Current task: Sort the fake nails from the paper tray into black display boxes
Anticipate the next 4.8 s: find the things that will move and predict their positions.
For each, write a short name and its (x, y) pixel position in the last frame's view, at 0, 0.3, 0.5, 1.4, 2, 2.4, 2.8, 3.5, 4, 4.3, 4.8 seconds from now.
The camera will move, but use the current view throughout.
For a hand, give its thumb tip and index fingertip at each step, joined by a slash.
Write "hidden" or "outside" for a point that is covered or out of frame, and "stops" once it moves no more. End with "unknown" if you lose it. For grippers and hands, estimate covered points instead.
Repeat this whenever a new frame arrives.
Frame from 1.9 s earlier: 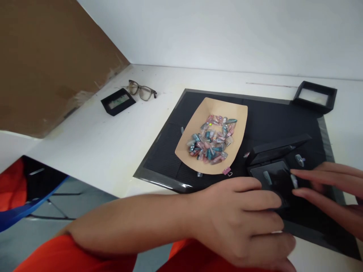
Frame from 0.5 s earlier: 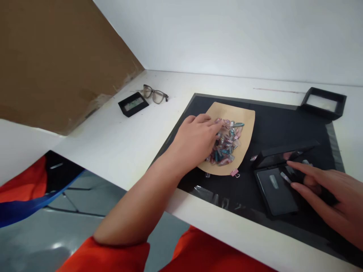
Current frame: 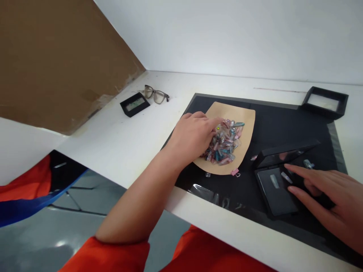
teal fake nail with white motif: hidden hidden hidden hidden hidden hidden hidden (230, 127) (240, 140) (243, 137) (245, 135)
left hand: (210, 127)/(222, 121) (210, 118)/(218, 105) (209, 131)/(216, 112) (218, 124)/(222, 123) (214, 124)/(218, 123) (216, 126)/(219, 121) (220, 134)/(221, 132) (237, 130)/(227, 134) (249, 145)/(229, 147) (254, 146)/(238, 150) (270, 146)/(239, 155)
right hand: (294, 188)/(281, 169) (296, 192)/(282, 173) (298, 196)/(282, 174) (298, 195)/(282, 177) (297, 195)/(282, 176) (296, 196)/(281, 176) (298, 197)/(280, 177) (297, 197)/(279, 177) (301, 196)/(280, 180) (303, 197)/(283, 183) (304, 200)/(282, 191)

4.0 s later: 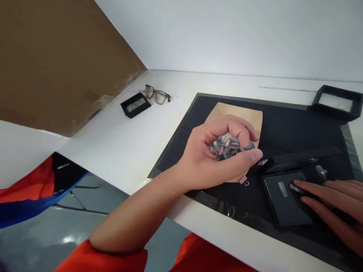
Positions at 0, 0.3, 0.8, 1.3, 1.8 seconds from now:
teal fake nail with white motif: (250, 147) (253, 144) (256, 142) (288, 195) (298, 205)
left hand: (260, 152)/(238, 154) (267, 154)/(247, 159) (287, 157)/(248, 164) (300, 207)/(281, 209) (301, 215)/(287, 226)
right hand: (312, 204)/(288, 186) (314, 205)/(291, 188) (316, 209)/(291, 197) (307, 208)/(292, 193) (327, 221)/(300, 210)

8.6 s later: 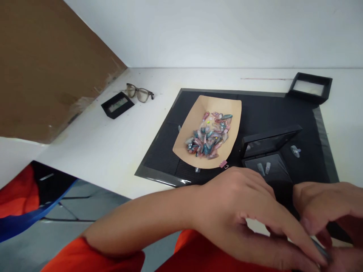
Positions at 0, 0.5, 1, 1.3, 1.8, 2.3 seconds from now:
teal fake nail with white motif: (322, 251) (324, 259) (302, 180) (274, 169) (273, 168) (273, 164)
left hand: (313, 266)/(297, 269) outside (315, 260)/(312, 260) (310, 271)/(307, 266) outside outside

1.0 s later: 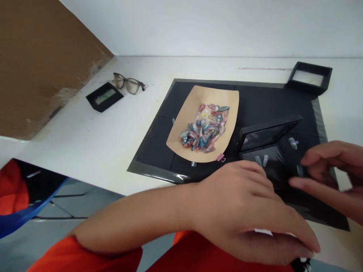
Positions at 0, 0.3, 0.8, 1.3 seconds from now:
teal fake nail with white motif: (301, 172) (272, 162) (271, 161) (271, 157)
left hand: (314, 251)/(311, 250) (310, 262)/(305, 255) (302, 269)/(299, 262) outside/(299, 267)
right hand: (295, 179)/(304, 173) (273, 175)/(283, 169) (274, 167)/(279, 164) (274, 163)/(277, 167)

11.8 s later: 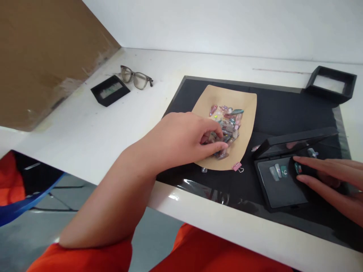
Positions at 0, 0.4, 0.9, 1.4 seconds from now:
teal and pink fake nail: (298, 168) (293, 169) (287, 172) (289, 173)
left hand: (224, 144)/(216, 142) (220, 150)/(221, 147) (214, 138)/(221, 136) (208, 126)/(224, 125)
right hand: (307, 179)/(290, 162) (307, 183)/(288, 165) (300, 183)/(286, 163) (307, 182)/(292, 165)

